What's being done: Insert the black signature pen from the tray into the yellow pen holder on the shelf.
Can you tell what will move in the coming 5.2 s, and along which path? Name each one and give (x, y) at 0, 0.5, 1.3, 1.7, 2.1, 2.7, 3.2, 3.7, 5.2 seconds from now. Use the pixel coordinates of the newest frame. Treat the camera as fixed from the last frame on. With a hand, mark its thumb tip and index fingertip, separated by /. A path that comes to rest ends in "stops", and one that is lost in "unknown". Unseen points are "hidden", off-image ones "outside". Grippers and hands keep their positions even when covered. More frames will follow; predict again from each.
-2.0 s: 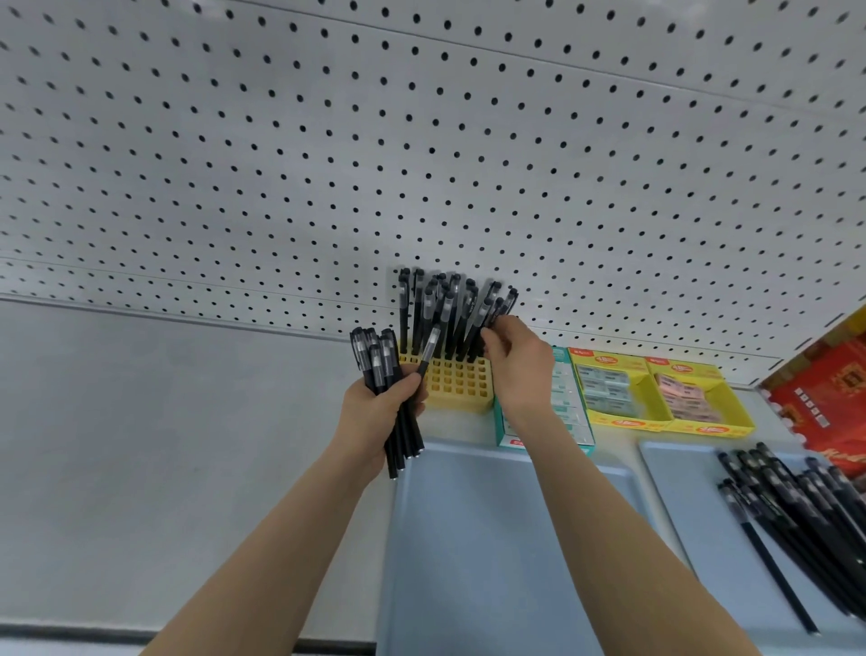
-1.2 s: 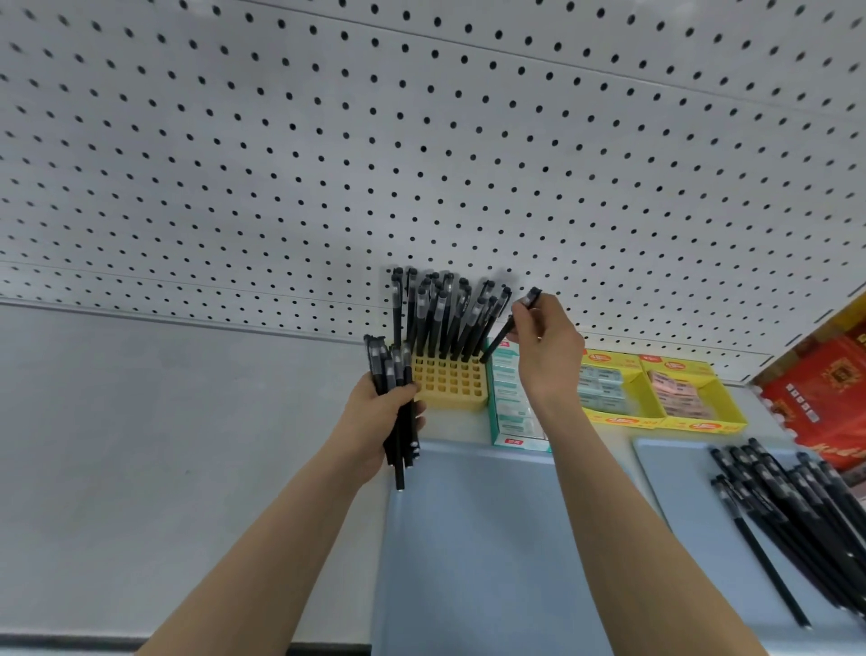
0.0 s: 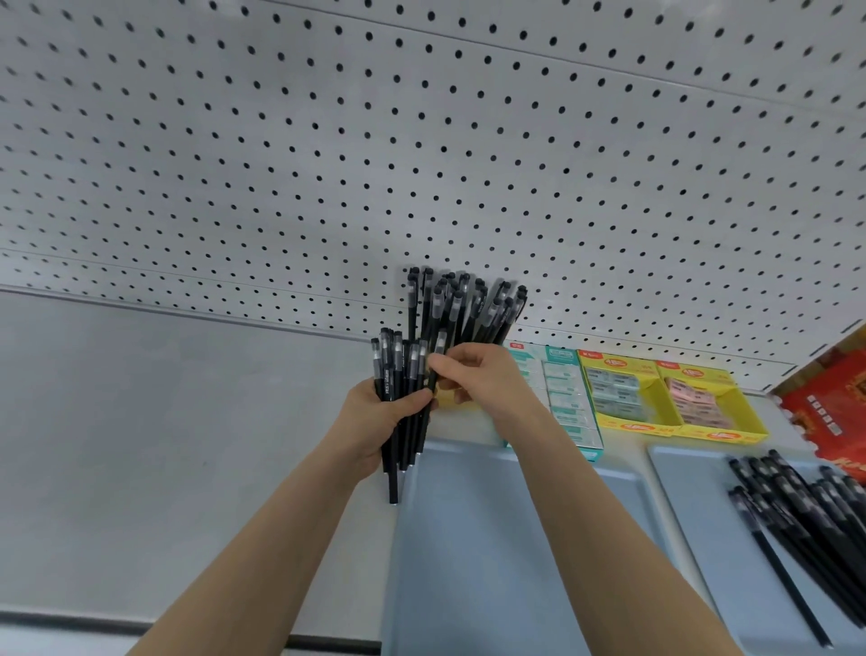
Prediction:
bunch of black pens: (401, 406) (358, 399) (373, 400) (368, 400) (365, 394) (376, 403) stops
black signature pen: (432, 385) (425, 322) hidden hidden hidden hidden hidden hidden hidden
black signature pen: hidden hidden (419, 376) (446, 323) (437, 322) hidden hidden hidden hidden
black signature pen: hidden hidden hidden hidden (391, 377) (429, 382) (464, 323) (452, 325) hidden
black signature pen: hidden hidden hidden hidden hidden hidden hidden (392, 395) (462, 326)
left hand: (428, 395)/(426, 388) (373, 379)/(377, 374) (395, 379)/(397, 371) (382, 381)/(385, 374) (390, 376)/(390, 367) (398, 379)/(402, 370) (383, 378)/(387, 375) (393, 372)/(394, 373) (393, 373)/(392, 367)
right hand: (431, 357)/(434, 365) (429, 311)/(432, 314) (433, 338)/(432, 340) (455, 307)/(453, 312) (433, 311)/(435, 319) (436, 338)/(434, 347) (473, 297)/(471, 310) (450, 309)/(454, 328) (464, 311)/(467, 329)

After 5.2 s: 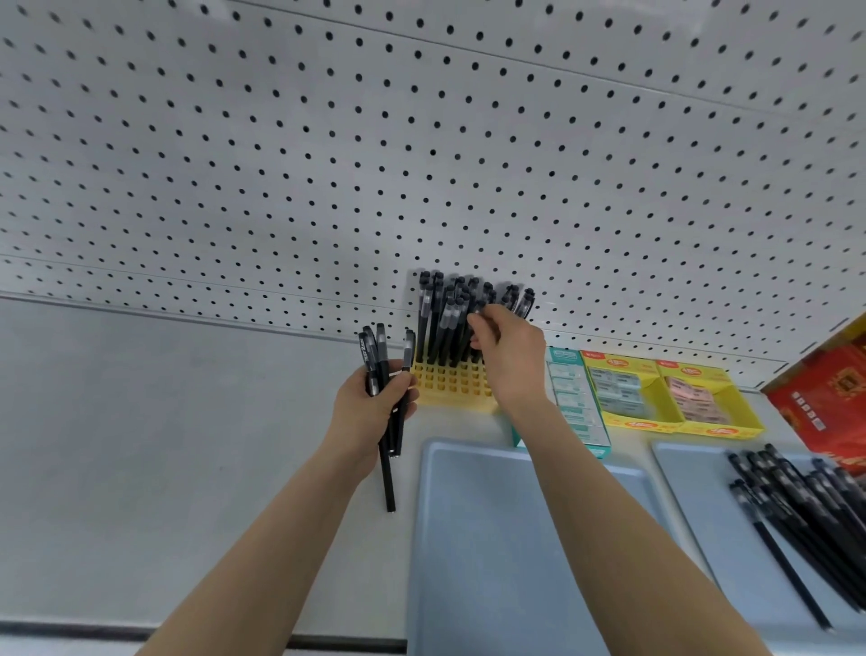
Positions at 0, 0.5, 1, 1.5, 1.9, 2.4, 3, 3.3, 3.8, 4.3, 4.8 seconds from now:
bunch of black pens: (386, 403) (397, 394) (380, 401) (385, 396) (420, 387) (410, 391) (401, 385) (409, 391) (423, 398) (410, 398) (424, 396)
black signature pen: (405, 385) (420, 384) (507, 328) (485, 328) hidden hidden hidden hidden hidden hidden hidden
black signature pen: hidden hidden hidden hidden (428, 350) (496, 321) (489, 332) (489, 335) hidden hidden hidden
black signature pen: hidden hidden hidden hidden hidden hidden hidden hidden (454, 355) (523, 331) (505, 336)
left hand: (406, 375)/(404, 369) (420, 369)/(423, 361) (392, 350)/(403, 365) (395, 387)/(390, 360) (431, 376)/(439, 364) (422, 373)/(425, 363) (408, 370)/(414, 368) (423, 367)/(431, 364) (446, 371)/(456, 363) (423, 368)/(433, 363) (426, 376)/(447, 366)
right hand: (475, 314)/(477, 331) (425, 345)/(425, 348) (524, 299)/(523, 310) (486, 318)/(488, 319) (447, 328)/(447, 331) (504, 312)/(500, 313) (494, 331)/(493, 335) (495, 331)/(497, 330) (467, 326)/(468, 331) (536, 305)/(540, 310) (509, 319)/(516, 319)

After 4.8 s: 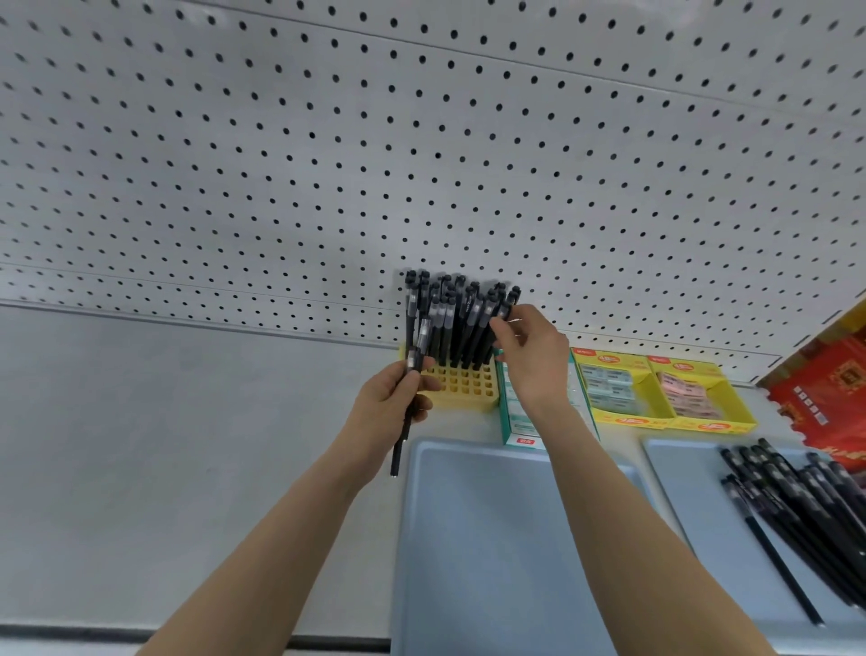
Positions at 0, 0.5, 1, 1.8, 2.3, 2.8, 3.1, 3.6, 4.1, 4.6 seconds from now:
bunch of black pens: (410, 395) (428, 409) hidden hidden hidden hidden hidden hidden hidden hidden
large bunch of black pens: (797, 522) (797, 522) (797, 522) (797, 522) (797, 522) (797, 522) (797, 522) (797, 522) (771, 507) (745, 514)
black signature pen: hidden (446, 372) (527, 329) (502, 336) hidden hidden hidden hidden hidden hidden
black signature pen: hidden hidden (405, 409) (410, 401) (438, 375) (425, 332) (420, 337) (422, 338) hidden hidden
left hand: (412, 375)/(433, 365) (439, 375)/(459, 382) (412, 384)/(435, 372) (415, 380)/(433, 373) (409, 394)/(419, 384) (393, 419)/(404, 389) (391, 420)/(403, 390) (410, 423)/(415, 400) (705, 508)/(698, 473) (809, 525)/(720, 473)
right hand: (496, 317)/(503, 317) (457, 336)/(456, 341) (551, 295)/(549, 296) (529, 310)/(539, 306) (459, 330)/(459, 330) (440, 305)/(439, 305) (425, 310)/(427, 311) (525, 368)/(521, 362) (815, 508)/(818, 491) (804, 522)/(774, 497)

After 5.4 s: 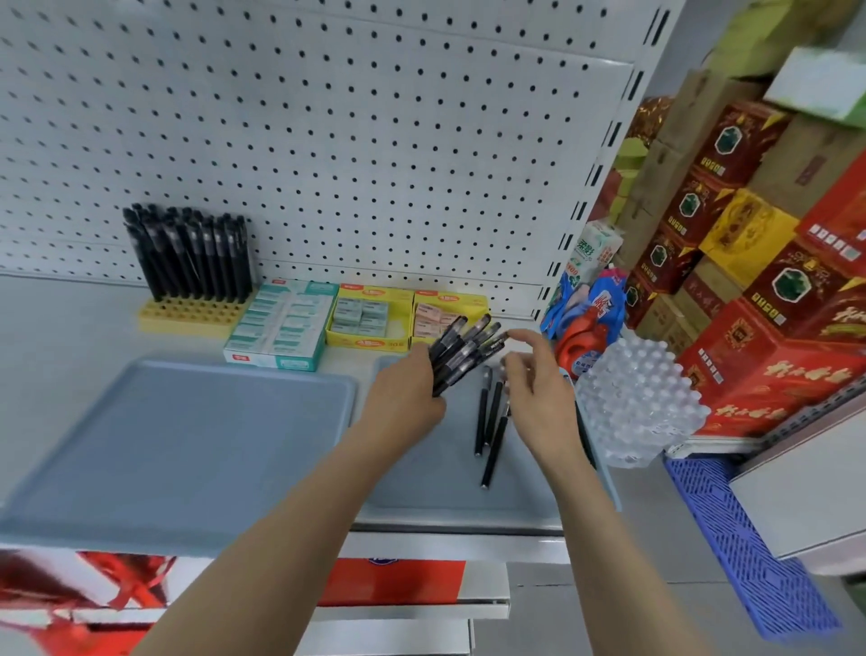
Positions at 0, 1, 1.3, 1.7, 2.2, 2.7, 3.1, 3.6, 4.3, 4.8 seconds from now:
large bunch of black pens: (449, 360) (440, 350) (406, 361) (281, 360) (89, 329) (80, 322) (81, 322) (96, 335) (86, 331) (94, 337)
black signature pen: hidden hidden (433, 341) (334, 316) (173, 252) (151, 262) hidden hidden hidden hidden
black signature pen: hidden hidden hidden hidden hidden hidden (81, 308) (158, 264) (164, 263) hidden
black signature pen: hidden hidden hidden hidden hidden hidden hidden hidden (90, 322) (125, 308)
left hand: (431, 389)/(429, 363) (461, 374)/(451, 338) (439, 358)/(428, 335) (298, 341)/(292, 332) (89, 307)/(104, 313) (74, 299)/(90, 302) (81, 308)/(88, 295) (86, 320)/(103, 317) (81, 315)/(94, 312) (97, 318)/(102, 314)
right hand: (511, 352)/(504, 333) (450, 305)/(431, 286) (422, 320)/(419, 318) (331, 281)/(328, 298) (175, 247)/(177, 251) (152, 260)/(162, 275) (81, 274)/(94, 291) (164, 248)/(168, 250) (162, 255)/(175, 269) (127, 271)/(135, 290)

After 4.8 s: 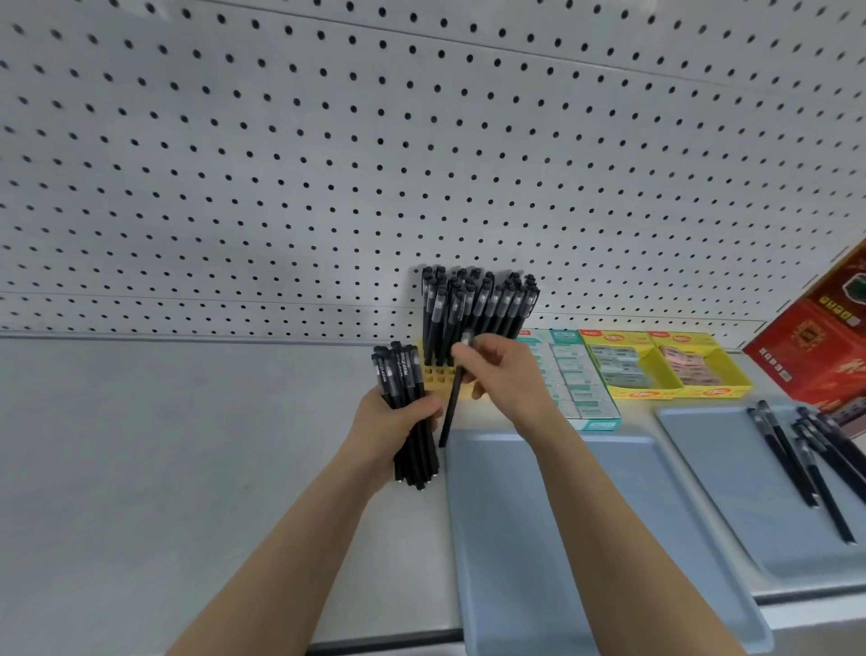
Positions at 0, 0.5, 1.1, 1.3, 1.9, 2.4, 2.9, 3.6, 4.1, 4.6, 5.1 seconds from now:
black signature pen: (456, 385) (482, 327) (475, 326) hidden hidden hidden hidden hidden hidden hidden hidden
black signature pen: hidden hidden (432, 400) (446, 401) (502, 318) (488, 325) hidden hidden hidden hidden hidden
black signature pen: hidden hidden hidden hidden hidden (436, 400) (447, 406) (513, 319) (502, 330) hidden hidden
black signature pen: hidden hidden hidden hidden hidden hidden hidden hidden (433, 395) (449, 387) (536, 325)
left hand: (440, 400)/(436, 394) (425, 401)/(423, 394) (423, 387)/(431, 387) (435, 391)/(442, 380) (430, 386)/(429, 391) (435, 384)/(434, 382) (450, 384)/(445, 380) (439, 392)/(433, 394) (441, 394)/(434, 391) (444, 384)/(443, 382) (436, 381)/(437, 390)
right hand: (456, 346)/(459, 364) (487, 302)/(496, 318) (477, 317)/(484, 342) (439, 361)/(440, 379) (515, 298)/(512, 301) (496, 309)/(492, 314) (458, 345)/(461, 357) (537, 291)/(526, 288) (515, 310)/(507, 312) (451, 351)/(454, 351) (556, 300)/(555, 297)

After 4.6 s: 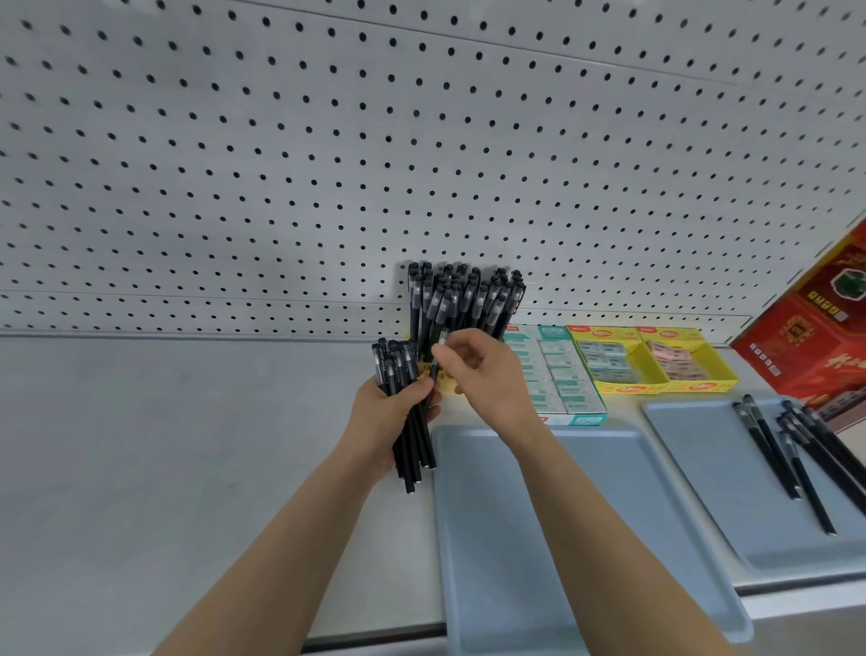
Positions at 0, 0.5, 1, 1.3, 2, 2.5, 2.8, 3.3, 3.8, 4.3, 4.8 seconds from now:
large bunch of black pens: (405, 413) (400, 413) (404, 412) (409, 406) (395, 412) (402, 418) (399, 417) (393, 420) (379, 425) (381, 418) (386, 416)
black signature pen: (434, 383) (522, 320) (501, 325) hidden hidden hidden hidden hidden hidden hidden hidden
black signature pen: hidden hidden hidden (432, 380) (518, 330) (513, 325) (504, 327) hidden hidden hidden hidden
black signature pen: hidden hidden hidden hidden (415, 398) (423, 404) (422, 403) (424, 396) (436, 328) (425, 334) hidden
black signature pen: hidden hidden hidden hidden hidden hidden hidden hidden hidden (395, 387) (439, 359)
left hand: (429, 381)/(429, 378) (422, 377)/(424, 387) (423, 382)/(426, 383) (431, 375)/(435, 376) (418, 378)/(415, 380) (423, 382)/(426, 383) (420, 382)/(424, 380) (414, 380)/(418, 382) (388, 400)/(393, 393) (397, 385)/(397, 381) (403, 383)/(402, 375)
right hand: (437, 347)/(440, 347) (542, 295)/(540, 292) (505, 310)/(502, 307) (482, 321)/(492, 334) (536, 310)/(532, 311) (527, 310)/(523, 315) (522, 316)/(529, 307) (429, 354)/(428, 359) (454, 306)/(453, 306) (428, 316)/(435, 332) (451, 322)/(455, 330)

